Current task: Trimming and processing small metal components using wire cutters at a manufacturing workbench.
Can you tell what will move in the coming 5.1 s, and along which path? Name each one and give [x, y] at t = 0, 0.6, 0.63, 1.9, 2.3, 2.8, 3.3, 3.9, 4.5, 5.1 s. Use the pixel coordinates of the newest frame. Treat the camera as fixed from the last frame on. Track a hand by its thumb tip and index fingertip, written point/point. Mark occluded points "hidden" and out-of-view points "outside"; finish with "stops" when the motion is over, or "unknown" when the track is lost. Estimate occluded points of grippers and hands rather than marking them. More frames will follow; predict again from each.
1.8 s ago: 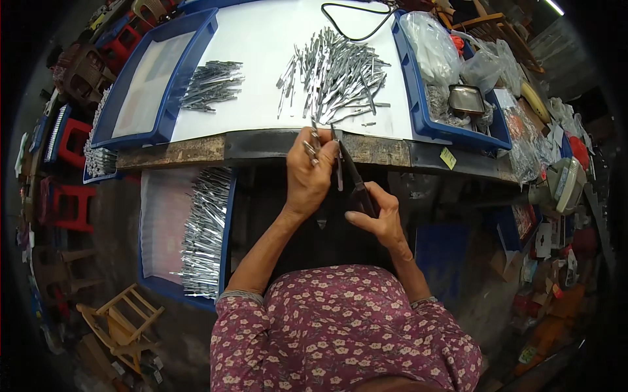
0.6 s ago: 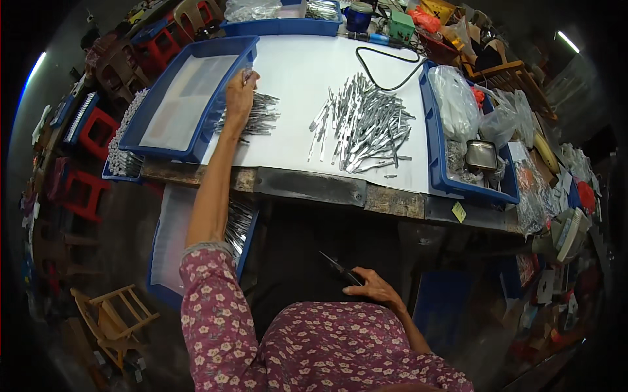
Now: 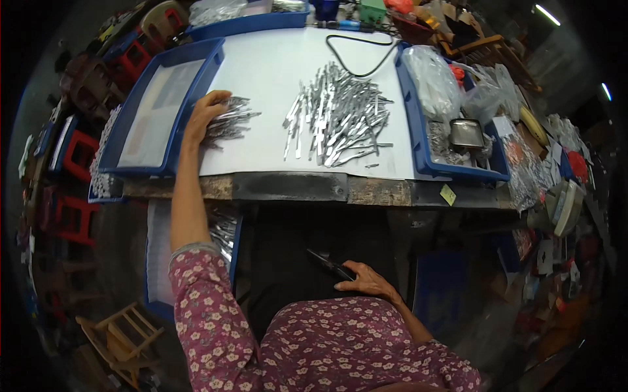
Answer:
dark-handled wire cutters: [336, 268] [327, 269] [327, 269] [338, 255] [347, 242] [359, 229] [321, 284] [305, 303] [301, 302] [297, 307]
thin silver metal strip: hidden hidden hidden [294, 141] [310, 149] [332, 169] [377, 239] hidden hidden hidden
left hand: [221, 110]/[225, 98] [283, 142]/[278, 134] [283, 142]/[278, 132] [292, 137]/[293, 139] [310, 140]/[311, 143] [333, 157]/[332, 155] [373, 241]/[372, 240] [336, 227]/[341, 213] stops
right hand: [336, 288]/[341, 275] [332, 291]/[337, 276] [332, 291]/[336, 276] [347, 286]/[343, 258] [353, 275]/[351, 247] [364, 265]/[362, 234] [340, 314]/[322, 279] [330, 328]/[306, 300] [326, 326]/[303, 300] [323, 330]/[304, 303]

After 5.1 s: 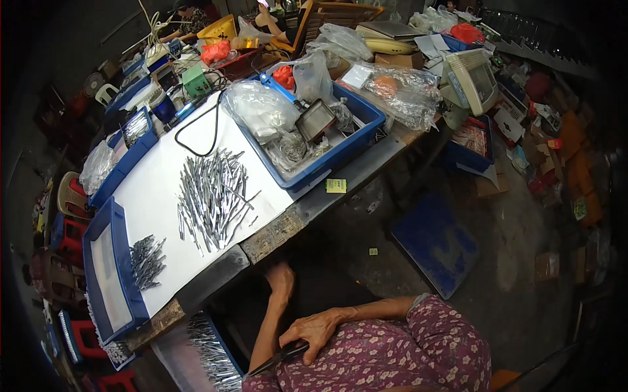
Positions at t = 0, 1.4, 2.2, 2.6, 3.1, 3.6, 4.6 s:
dark-handled wire cutters: [281, 356] [282, 345] [284, 342] [284, 338] [280, 323] [269, 277] [272, 274]
thin silver metal strip: hidden [329, 272] [296, 266] [313, 282] [280, 287] [250, 295] [249, 295]
left hand: [291, 268]/[288, 261] [321, 275]/[321, 271] [290, 273]/[288, 266] [309, 286]/[309, 283] [279, 283]/[279, 284] [236, 284]/[239, 285] [236, 284]/[238, 282]
right hand: [311, 363]/[289, 349] [312, 355]/[282, 342] [314, 352]/[292, 338] [315, 352]/[289, 338] [309, 341]/[291, 319] [287, 308]/[276, 276] [283, 303]/[275, 273]

